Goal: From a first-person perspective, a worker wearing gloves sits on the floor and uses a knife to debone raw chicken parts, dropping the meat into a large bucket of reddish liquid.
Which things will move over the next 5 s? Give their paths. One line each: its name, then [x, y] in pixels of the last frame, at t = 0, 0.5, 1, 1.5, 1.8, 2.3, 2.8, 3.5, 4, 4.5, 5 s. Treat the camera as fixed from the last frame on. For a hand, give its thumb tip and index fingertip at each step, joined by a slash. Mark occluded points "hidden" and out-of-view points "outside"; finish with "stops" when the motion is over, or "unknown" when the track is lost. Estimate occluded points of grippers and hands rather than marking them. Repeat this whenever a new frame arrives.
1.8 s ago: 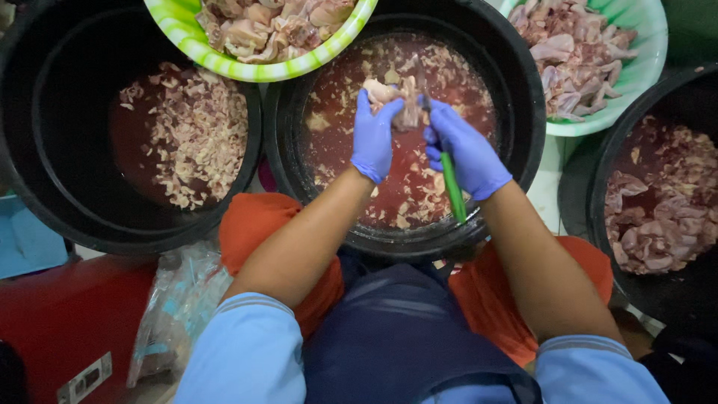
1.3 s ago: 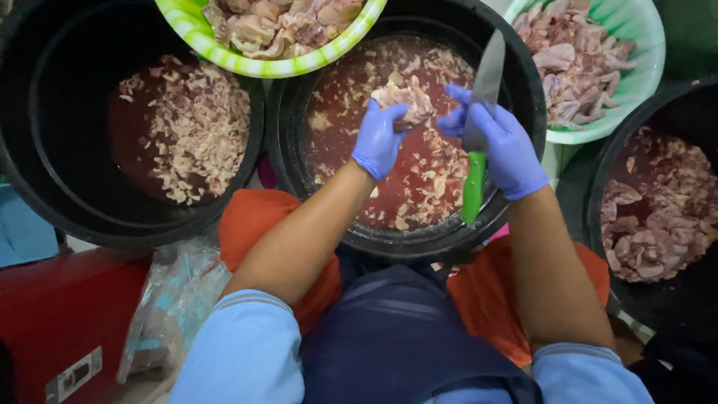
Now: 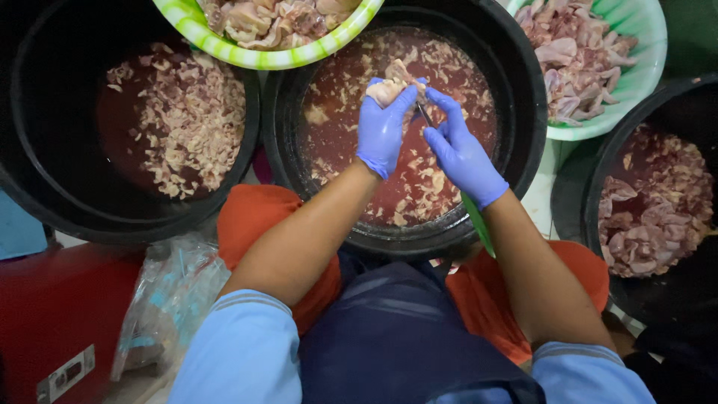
green-handled knife: [451, 171] [446, 156] [447, 166] [461, 180] [484, 178] [461, 197] [463, 203] [456, 188] [462, 184] [474, 182] [457, 191]
raw chicken wing: [395, 90] [395, 92] [393, 106] [402, 107] [402, 122] [409, 117] [418, 118] [415, 113] [412, 110] [408, 120] [415, 116]
left hand: [421, 94]/[398, 105] [425, 99]/[407, 102] [408, 107]/[394, 106] [414, 118]/[403, 108] [414, 127]/[408, 121] [421, 136]/[412, 117] [424, 133]/[416, 118] [436, 130]/[416, 118] [415, 137]/[411, 118] [423, 144]/[413, 138] [422, 135]/[423, 132]
right hand: [428, 137]/[429, 103] [418, 138]/[425, 107] [419, 132]/[417, 102] [438, 127]/[431, 112] [462, 126]/[471, 102] [435, 158]/[435, 136] [439, 157]/[443, 131] [430, 142]/[431, 116] [434, 141]/[429, 119] [456, 134]/[472, 118] [432, 144]/[432, 127]

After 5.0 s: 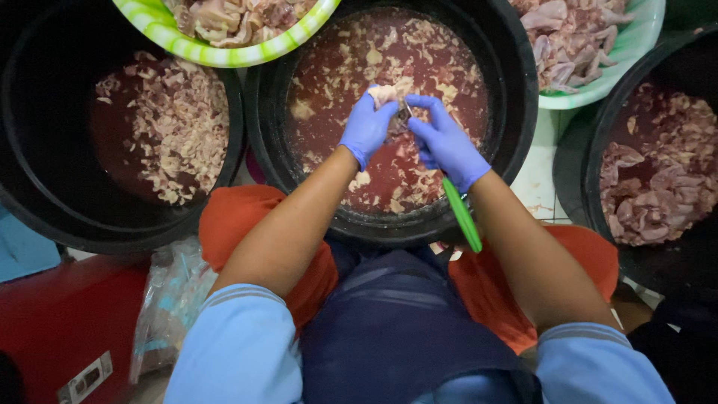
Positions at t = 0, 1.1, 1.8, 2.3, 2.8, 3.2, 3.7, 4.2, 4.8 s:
green-handled knife: [440, 173] [442, 181] [417, 225] [407, 230] [390, 193] [326, 209] [309, 190] [299, 198] [283, 191]
raw chicken wing: [392, 99] [388, 112] [384, 168] [349, 181] [297, 182] [281, 184] [278, 188] stops
left hand: [401, 118]/[403, 115] [391, 92]/[392, 97] [386, 203]/[394, 176] [359, 189]/[353, 179] [299, 172]/[292, 174] [275, 176]/[275, 181] [269, 181]/[277, 180] [277, 169]/[271, 176] [279, 177]/[277, 177]
right hand: [410, 126]/[409, 109] [412, 134]/[407, 119] [403, 177]/[399, 197] [389, 186]/[373, 192] [391, 179]/[380, 183] [306, 225]/[319, 217] [314, 206]/[317, 196] [308, 208]/[307, 203] [298, 209]/[295, 203]

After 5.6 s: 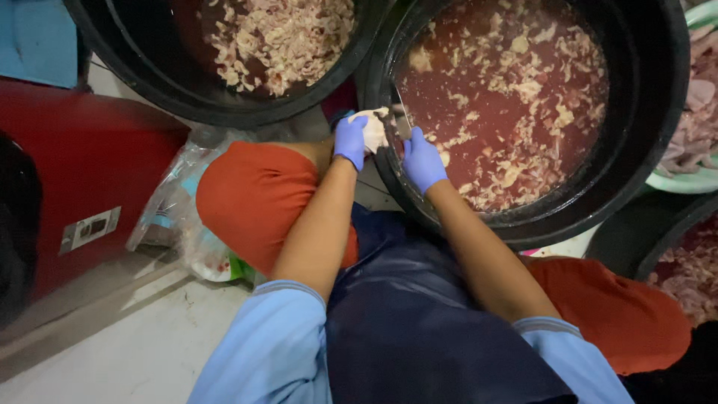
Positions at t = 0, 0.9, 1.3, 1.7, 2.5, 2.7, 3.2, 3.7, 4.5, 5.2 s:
green-handled knife: [412, 132] [397, 159] [388, 148] [377, 108] [397, 146] [392, 137] [388, 111] [397, 151] [402, 106] [549, 169]
raw chicken wing: [372, 128] [366, 123] [365, 119] [360, 116] [367, 119] [365, 117] [366, 122] [364, 123] [357, 136] [444, 92]
left hand: [383, 114]/[377, 112] [380, 126]/[356, 101] [373, 130]/[359, 108] [372, 125]/[373, 120] [379, 136]/[375, 123] [386, 134]/[385, 124] [377, 142]/[375, 127] [380, 139]/[376, 125] [383, 154]/[381, 142] [442, 103]/[441, 64]
right hand: [405, 146]/[409, 145] [399, 179]/[400, 175] [394, 170]/[390, 164] [379, 128]/[378, 119] [397, 169]/[399, 165] [393, 161]/[393, 156] [377, 122]/[382, 117] [400, 174]/[399, 168] [397, 123]/[401, 119] [537, 174]/[547, 139]

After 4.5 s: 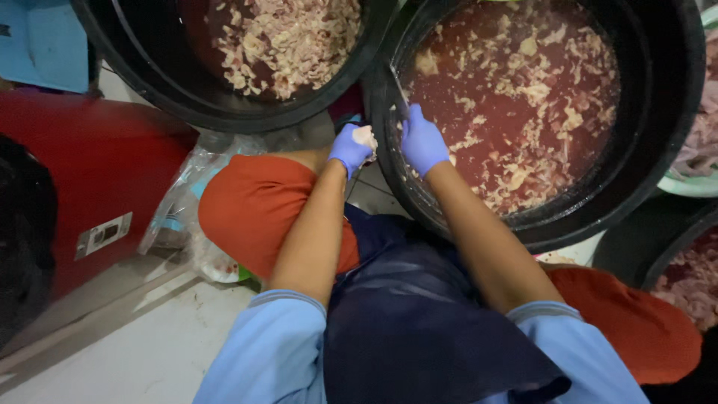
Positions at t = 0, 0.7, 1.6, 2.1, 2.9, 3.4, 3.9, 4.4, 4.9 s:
green-handled knife: [409, 112] [557, 179] outside outside outside outside outside [694, 198] [671, 187]
raw chicken wing: [365, 140] [453, 101] hidden hidden hidden hidden hidden hidden hidden
left hand: [391, 159]/[389, 146] [450, 112]/[450, 73] outside [465, 150]/[440, 126] [498, 187]/[504, 179] [506, 180]/[500, 166] [482, 180]/[475, 174] [472, 172]/[457, 171] [565, 172]/[565, 164]
right hand: [405, 129]/[409, 125] [545, 184]/[555, 149] outside outside [717, 216]/[714, 200] [710, 215]/[706, 207] [706, 210]/[704, 202] [685, 196]/[679, 188] [656, 188]/[660, 169]

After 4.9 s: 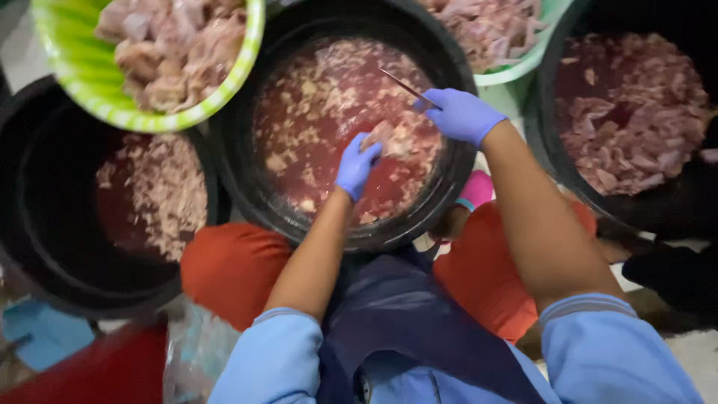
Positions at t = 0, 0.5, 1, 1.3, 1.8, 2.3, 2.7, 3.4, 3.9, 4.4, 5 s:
green-handled knife: [435, 107] [414, 119] [421, 110] [420, 109] [388, 139] [393, 168] [386, 160] [363, 142] [373, 116] [366, 146] [375, 145]
raw chicken piece with skin: [384, 137] [385, 137] [393, 129] [390, 128] [349, 139] [344, 151] [343, 145] [344, 143] [337, 136] [337, 137] [332, 119]
left hand: [385, 149]/[382, 143] [379, 130]/[381, 128] [360, 227]/[358, 204] [391, 180]/[381, 168] [336, 131]/[333, 115] [354, 141]/[346, 122] [350, 140]/[351, 123] [344, 138]/[338, 121] [330, 132]/[314, 125] [349, 134]/[339, 110] [321, 131]/[340, 125]
right hand: [423, 117]/[421, 101] [388, 145]/[393, 123] [400, 136]/[405, 117] [394, 135]/[401, 120] [359, 134]/[368, 148] [365, 153]/[351, 131] [361, 148]/[346, 131] [338, 143]/[331, 116] [356, 100]/[347, 97] [348, 145]/[338, 127] [353, 149]/[335, 116]

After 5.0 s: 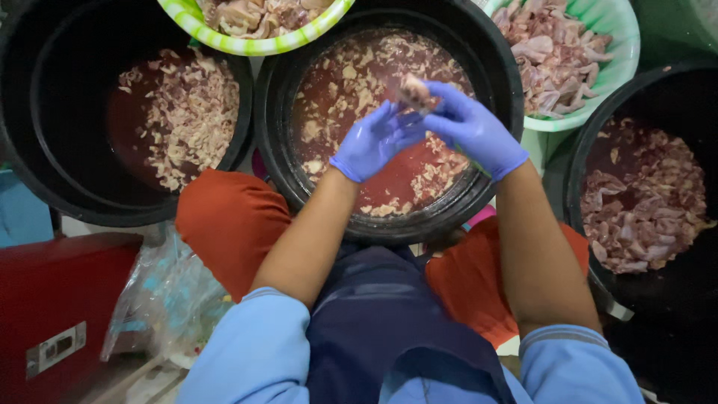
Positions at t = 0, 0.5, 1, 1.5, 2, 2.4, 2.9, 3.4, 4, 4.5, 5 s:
green-handled knife: [447, 132] [426, 144] [428, 150] [436, 154] [439, 146] [451, 122] [450, 136] [504, 97] [493, 96] [494, 111] [505, 117]
raw chicken piece with skin: [412, 95] [387, 96] [382, 95] [384, 112] [397, 120] [394, 126] [395, 125] [377, 125] hidden hidden hidden
left hand: [393, 104]/[413, 105] [390, 105]/[390, 80] [381, 116]/[374, 79] [397, 139]/[382, 92] [392, 164]/[391, 112] [394, 167]/[394, 117] [392, 141]/[393, 115] [377, 140]/[381, 124] outside [359, 155]/[341, 154] [419, 145]/[423, 131]
right hand: [424, 129]/[419, 93] [416, 148]/[401, 124] [410, 133]/[398, 117] [412, 141]/[422, 90] [417, 138]/[411, 103] [442, 111]/[429, 96] [429, 120]/[421, 102] [499, 73]/[493, 51] [487, 81]/[481, 57] [477, 112]/[483, 89] [486, 113]/[492, 92]

